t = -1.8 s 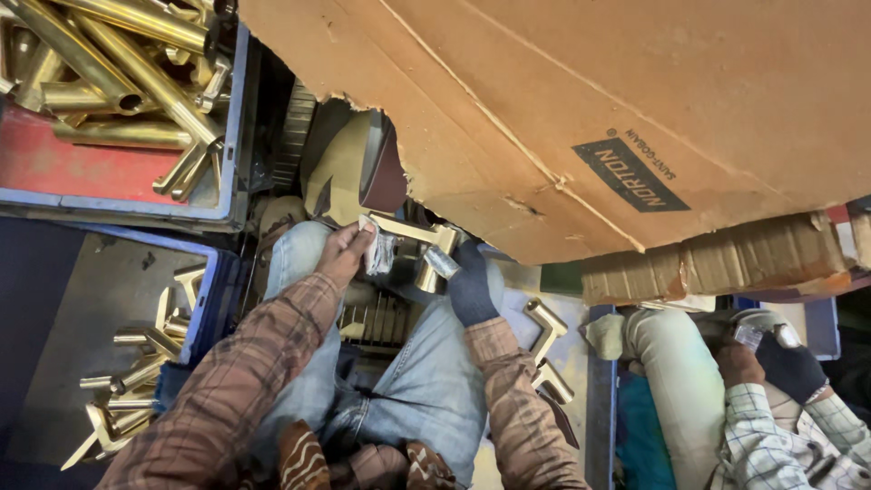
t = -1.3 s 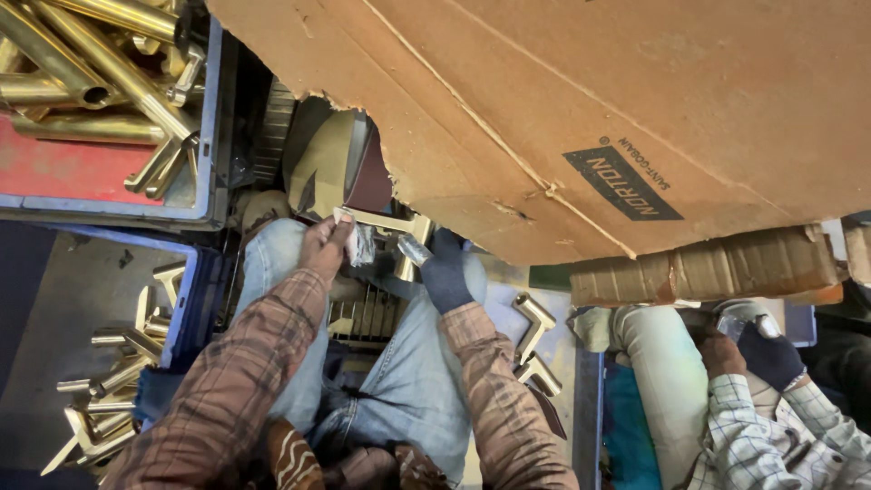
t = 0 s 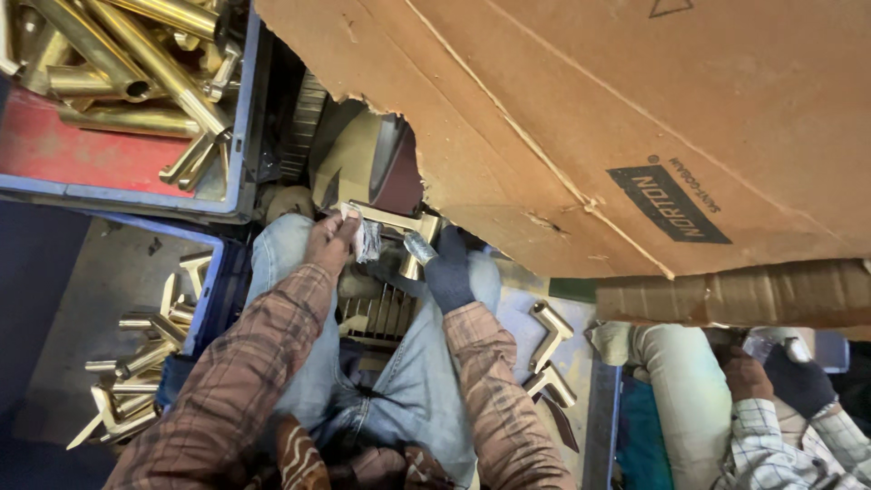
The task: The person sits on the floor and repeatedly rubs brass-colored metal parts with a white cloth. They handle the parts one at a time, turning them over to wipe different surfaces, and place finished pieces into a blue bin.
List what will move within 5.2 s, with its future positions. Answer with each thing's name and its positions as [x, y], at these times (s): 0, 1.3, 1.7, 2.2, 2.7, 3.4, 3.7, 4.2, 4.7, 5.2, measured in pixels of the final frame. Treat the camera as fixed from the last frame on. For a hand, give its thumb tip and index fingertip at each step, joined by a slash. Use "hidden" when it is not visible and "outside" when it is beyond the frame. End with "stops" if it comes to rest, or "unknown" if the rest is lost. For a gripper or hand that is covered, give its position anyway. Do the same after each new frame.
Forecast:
brass faucet body: [404, 225] [384, 229] [380, 225] [382, 222] [387, 221] [396, 231] [395, 287] [388, 337] [428, 302] [432, 246]
white cloth: [363, 235] [337, 250] [341, 242] [341, 235] [345, 232] [361, 232] [344, 283] [329, 349] [367, 309] [383, 259]
left hand: [355, 216]/[365, 223] [333, 236]/[341, 222] [338, 223]/[345, 218] [336, 211]/[346, 215] [336, 202]/[349, 213] [358, 193]/[374, 205] [336, 287]/[350, 266] [319, 333]/[346, 311] [365, 310]/[378, 284] [378, 247]/[391, 239]
right hand: [408, 235]/[430, 223] [389, 248]/[418, 214] [388, 242]/[416, 215] [390, 235]/[414, 215] [392, 232]/[412, 219] [387, 236]/[416, 214] [404, 318]/[436, 279] [414, 361]/[438, 316] [437, 327]/[459, 285] [438, 265]/[458, 242]

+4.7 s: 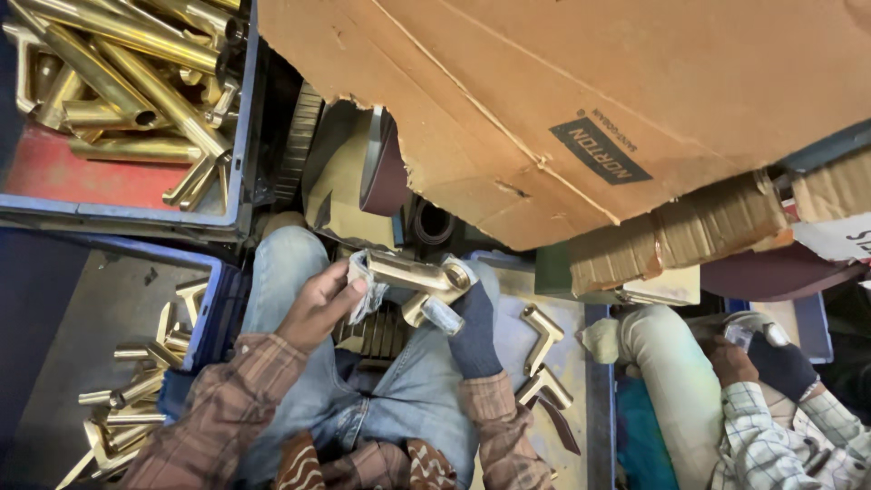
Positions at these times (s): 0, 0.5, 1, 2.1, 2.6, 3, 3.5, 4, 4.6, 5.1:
brass faucet body: [419, 279] [423, 236] [418, 232] [407, 233] [419, 231] [407, 231] [413, 228] [398, 231] [389, 223] [394, 222]
white cloth: [363, 286] [378, 249] [381, 244] [378, 243] [381, 240] [376, 244] [376, 240] [366, 242] [361, 238] [356, 236]
left hand: [362, 284]/[373, 265] [374, 237]/[386, 231] [374, 230]/[384, 229] [376, 222]/[382, 232] [377, 228]/[383, 227] [371, 225]/[377, 229] [368, 227]/[375, 226] [362, 225]/[366, 237] [354, 219]/[360, 227] [350, 222]/[356, 219]
right hand: [428, 302]/[448, 265] [429, 253]/[447, 233] [425, 247]/[445, 235] [447, 265]/[445, 254] [431, 245]/[451, 229] [435, 256]/[442, 246] [424, 242]/[450, 220] [414, 248]/[433, 232] [408, 235]/[422, 226] [407, 235]/[422, 225]

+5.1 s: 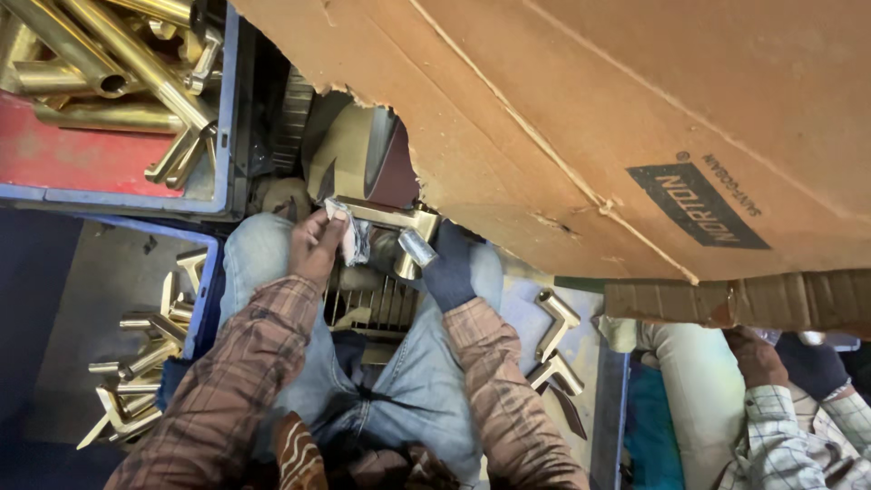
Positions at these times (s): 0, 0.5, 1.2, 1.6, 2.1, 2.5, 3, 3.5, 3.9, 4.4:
brass faucet body: [392, 220] [394, 219] [381, 219] [401, 314] [396, 360] [390, 399] [382, 415] [436, 330] [424, 286] [418, 232]
white cloth: [350, 235] [347, 234] [335, 235] [342, 314] [343, 348] [367, 350] [393, 368] [355, 310] [374, 285] [383, 254]
left hand: [342, 220]/[350, 215] [338, 219]/[345, 211] [326, 219]/[334, 214] [326, 308]/[351, 276] [349, 340]/[368, 313] [380, 359]/[388, 331] [399, 384]/[410, 359] [352, 315]/[371, 289] [369, 292]/[380, 260] [388, 256]/[392, 241]
right hand: [407, 237]/[424, 223] [402, 238]/[421, 224] [388, 234]/[410, 215] [404, 347]/[444, 305] [400, 387]/[438, 347] [377, 428]/[386, 373] [378, 451]/[364, 391] [415, 351]/[441, 312] [420, 299]/[434, 258] [450, 257]/[449, 232]

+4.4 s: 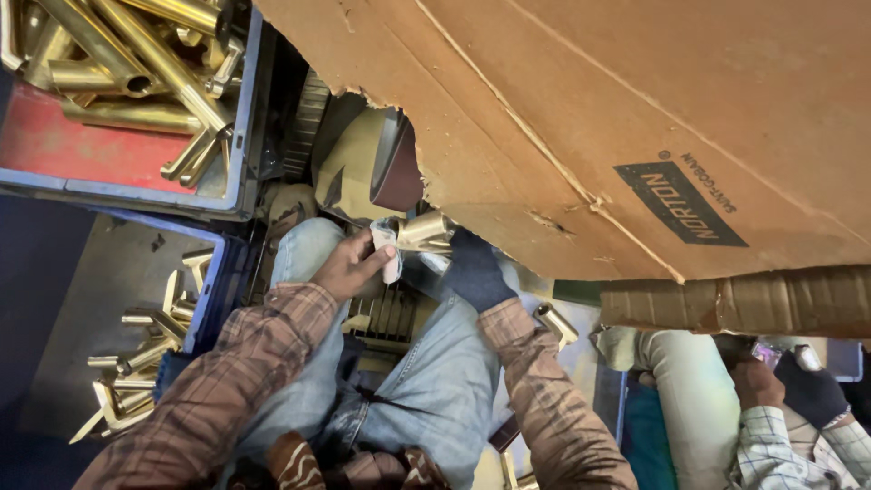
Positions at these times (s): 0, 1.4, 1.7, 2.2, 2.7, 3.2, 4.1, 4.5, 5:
brass faucet body: [422, 231] [425, 234] [422, 233] [417, 229] [414, 229] [420, 236] [474, 405] [416, 396] [389, 419]
white cloth: [386, 249] [389, 247] [389, 246] [388, 244] [384, 244] [379, 256] [409, 385] [393, 356] [395, 378]
left hand: [391, 252]/[396, 238] [392, 238]/[396, 239] [391, 236]/[393, 232] [387, 233]/[392, 229] [386, 233]/[390, 234] [378, 247]/[380, 249] [407, 411]/[425, 351] [396, 375]/[409, 349] [405, 387]/[414, 369]
right hand: [451, 259]/[452, 234] [444, 246]/[442, 217] [448, 238]/[447, 209] [445, 231]/[447, 202] [457, 211]/[462, 183] [440, 236]/[453, 202] [414, 376]/[437, 347] [398, 451]/[381, 403] [403, 445]/[371, 414]

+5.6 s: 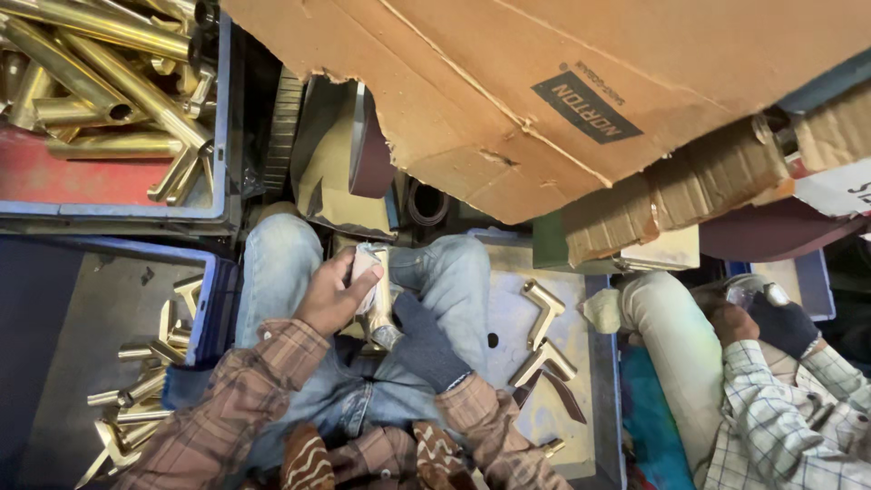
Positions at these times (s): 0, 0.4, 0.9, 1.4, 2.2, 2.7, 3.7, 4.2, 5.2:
brass faucet body: [380, 293] [380, 259] [366, 238] [365, 233] [370, 233] [369, 233] [371, 233] [359, 234] [103, 377]
white cloth: [363, 274] [349, 241] [354, 231] [354, 222] [359, 217] [358, 216] [361, 217] [346, 223] [64, 388]
left hand: [381, 271]/[380, 260] [353, 240]/[363, 229] [365, 225]/[368, 216] [365, 216]/[367, 214] [369, 215]/[372, 213] [368, 214]/[373, 214] [369, 215]/[374, 213] [357, 215]/[359, 213] [83, 367]/[58, 370]
right hand: [376, 327]/[377, 298] [378, 294]/[377, 264] [360, 272]/[370, 243] [354, 261]/[371, 246] [360, 260]/[372, 244] [362, 257]/[376, 245] [360, 258]/[370, 241] [351, 269]/[361, 252] [339, 330]/[339, 299]

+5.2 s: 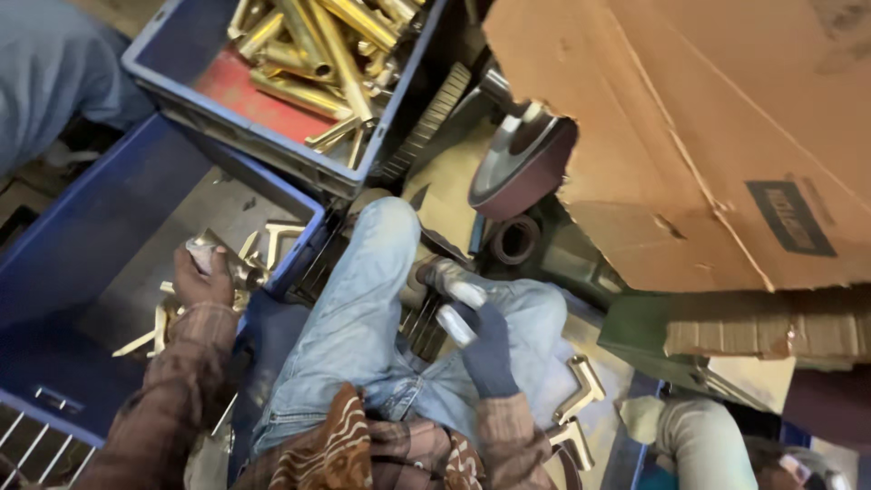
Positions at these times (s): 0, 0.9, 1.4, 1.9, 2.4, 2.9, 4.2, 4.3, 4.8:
white cloth: [200, 255] [412, 238] [438, 257] [449, 265] [420, 262] [422, 270] [462, 277] [459, 275] [461, 254]
brass faucet body: [582, 387] [582, 387] [582, 387] [593, 383] [561, 385] [585, 422] [456, 310] [457, 304] [467, 276]
left hand: [221, 245]/[202, 238] [427, 244]/[419, 234] [451, 261]/[438, 257] [463, 272]/[448, 264] [432, 268]/[420, 259] [432, 276]/[426, 266] [483, 285]/[471, 270] [480, 282]/[469, 269] [471, 247]/[479, 241]
right hand: [443, 315]/[451, 288] [581, 379]/[592, 376] [612, 419]/[631, 420] [617, 402]/[632, 399] [595, 397]/[611, 390] [631, 437]/[637, 438] [460, 342]/[478, 308] [457, 335]/[469, 302] [467, 300]/[478, 274]

